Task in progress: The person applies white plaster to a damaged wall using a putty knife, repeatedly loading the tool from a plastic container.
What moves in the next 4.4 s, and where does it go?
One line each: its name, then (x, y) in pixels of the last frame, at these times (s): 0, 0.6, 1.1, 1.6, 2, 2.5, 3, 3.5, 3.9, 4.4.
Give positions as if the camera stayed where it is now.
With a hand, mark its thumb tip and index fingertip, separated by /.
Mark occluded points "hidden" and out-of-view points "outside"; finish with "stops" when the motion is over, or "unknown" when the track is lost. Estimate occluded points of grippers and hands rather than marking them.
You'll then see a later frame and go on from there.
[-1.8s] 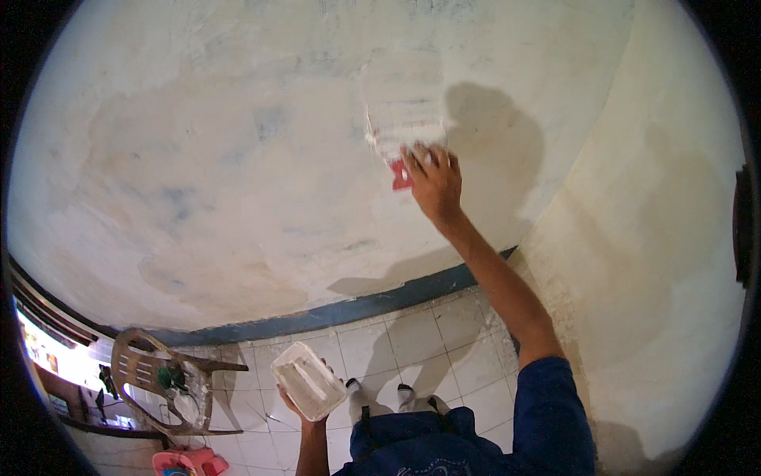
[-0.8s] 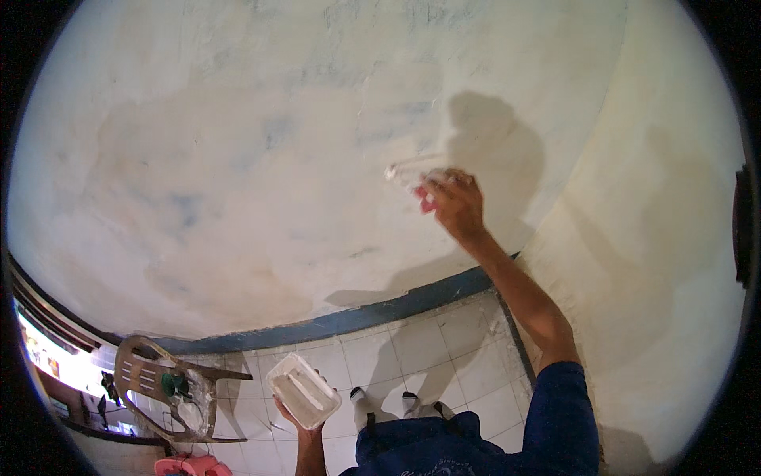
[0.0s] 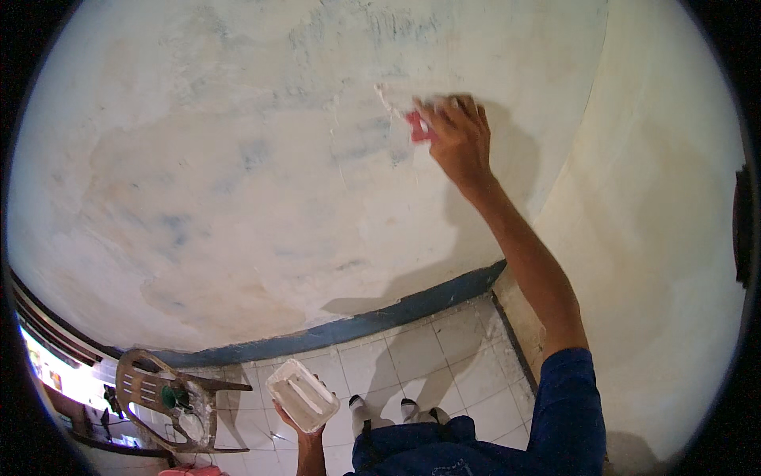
red-handled putty knife: (417, 112) (421, 155) (426, 171) (427, 210) (410, 149) (397, 180) (406, 183) (407, 234) (400, 234) (399, 205)
right hand: (433, 131)/(420, 104) (432, 175)/(419, 153) (431, 189)/(423, 166) (435, 219)/(426, 203) (418, 172)/(408, 148) (406, 201)/(399, 181) (410, 204)/(405, 182) (412, 246)/(405, 229) (402, 247)/(396, 232) (407, 224)/(398, 208)

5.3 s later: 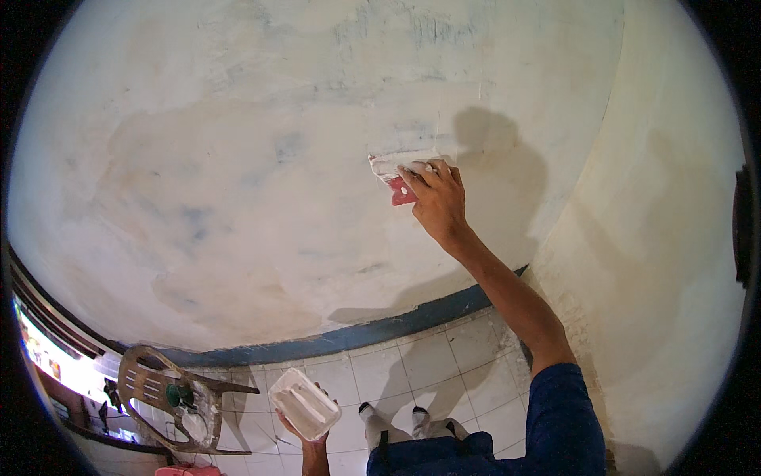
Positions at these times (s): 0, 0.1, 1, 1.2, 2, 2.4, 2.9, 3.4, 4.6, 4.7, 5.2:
red-handled putty knife: (402, 173) (398, 158) (389, 150) (399, 215) (435, 175) (449, 125) (492, 99) (500, 146) (499, 157) (489, 164) (525, 84)
right hand: (417, 188)/(401, 161) (412, 178)/(396, 149) (397, 170)/(386, 147) (405, 231)/(397, 212) (436, 180)/(429, 160) (456, 146)/(447, 120) (490, 126)/(487, 98) (500, 164)/(496, 134) (493, 186)/(498, 158) (493, 186)/(492, 161) (521, 119)/(526, 82)

